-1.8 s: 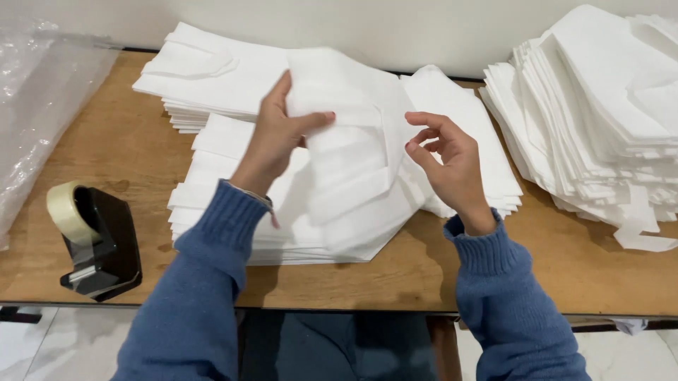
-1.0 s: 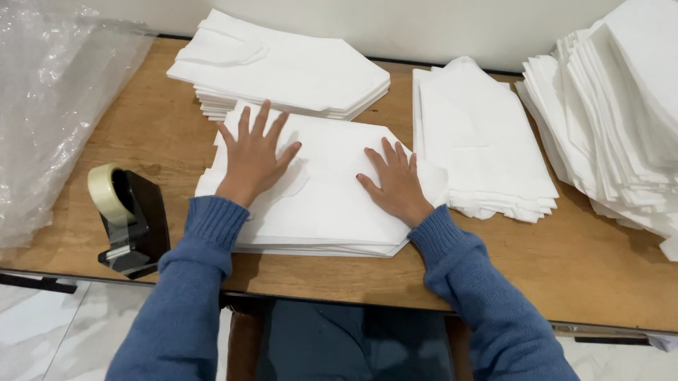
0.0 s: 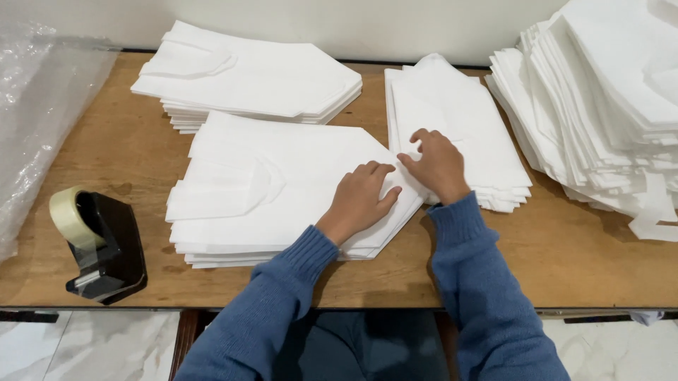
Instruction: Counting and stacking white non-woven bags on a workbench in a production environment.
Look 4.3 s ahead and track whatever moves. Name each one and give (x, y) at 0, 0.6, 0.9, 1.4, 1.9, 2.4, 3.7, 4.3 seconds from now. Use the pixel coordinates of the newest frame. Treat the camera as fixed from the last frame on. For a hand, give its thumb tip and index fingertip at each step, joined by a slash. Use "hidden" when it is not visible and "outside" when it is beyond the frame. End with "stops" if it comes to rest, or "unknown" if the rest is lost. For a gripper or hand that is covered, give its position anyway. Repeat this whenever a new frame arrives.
left hand: (398, 190)/(391, 170) (414, 189)/(383, 164) (367, 183)/(368, 168) (399, 189)/(375, 188) (379, 186)/(376, 167) (385, 189)/(379, 167) (382, 186)/(378, 165) (389, 189)/(383, 166)
right hand: (401, 158)/(412, 144) (392, 161)/(392, 157) (404, 163)/(411, 157) (411, 168)/(403, 154) (406, 145)/(409, 137) (416, 166)/(413, 147) (402, 194)/(405, 178) (411, 165)/(403, 148)

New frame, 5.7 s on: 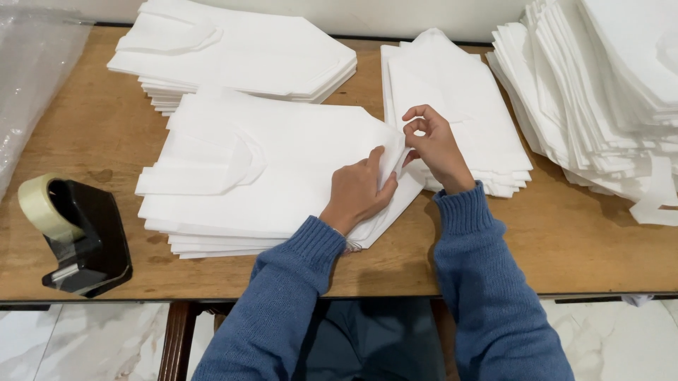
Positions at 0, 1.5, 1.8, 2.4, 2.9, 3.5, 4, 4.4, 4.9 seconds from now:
left hand: (393, 173)/(380, 149) (396, 180)/(376, 146) (385, 175)/(374, 145) (405, 184)/(380, 148) (384, 176)/(375, 148) (386, 176)/(376, 148) (403, 188)/(379, 151) (380, 178)/(372, 148) (401, 188)/(379, 153)
right hand: (407, 139)/(404, 119) (407, 129)/(401, 118) (400, 172)/(409, 153) (402, 140)/(402, 125) (396, 180)/(406, 159) (409, 171)/(408, 154) (409, 147)/(410, 128) (395, 169)/(404, 158) (403, 139)/(400, 130)

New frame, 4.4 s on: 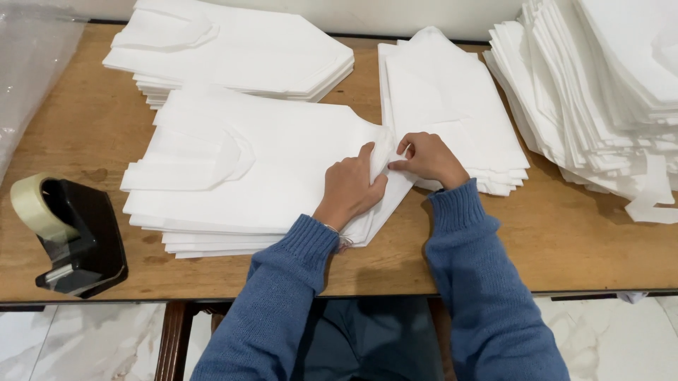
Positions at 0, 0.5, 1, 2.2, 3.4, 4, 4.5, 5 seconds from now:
stack of white non-woven bags: (270, 169) (270, 170) (268, 168) (286, 174) (268, 117) stops
left hand: (377, 175)/(369, 145) (398, 185)/(376, 150) (380, 174)/(368, 142) (195, 164)/(174, 149) (197, 150)/(140, 96) (187, 157)/(69, 93) (190, 173)/(71, 105) (185, 187)/(67, 145)
right hand: (392, 166)/(401, 156) (401, 136)/(397, 127) (402, 166)/(405, 145) (381, 160)/(387, 139) (394, 127)/(404, 85) (391, 130)/(406, 84) (391, 119)/(405, 87) (393, 119)/(406, 90)

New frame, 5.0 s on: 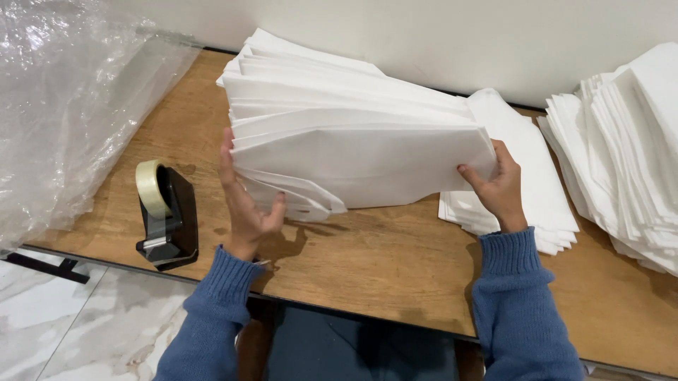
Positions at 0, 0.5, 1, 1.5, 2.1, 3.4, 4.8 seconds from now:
stack of white non-woven bags: (355, 146) (355, 145) (357, 146) (358, 131) (326, 119) (343, 51) (319, 69)
left hand: (281, 192)/(218, 144) (277, 172)/(232, 95) (286, 169)/(251, 116) (290, 139)/(251, 110) (309, 100)/(270, 103) (300, 86)/(295, 89) (301, 82)/(277, 101)
right hand: (458, 165)/(474, 143) (461, 170)/(473, 150) (463, 168)/(475, 151) (433, 177)/(464, 161) (351, 189)/(350, 173) (435, 63)/(439, 47) (368, 98)/(366, 111)

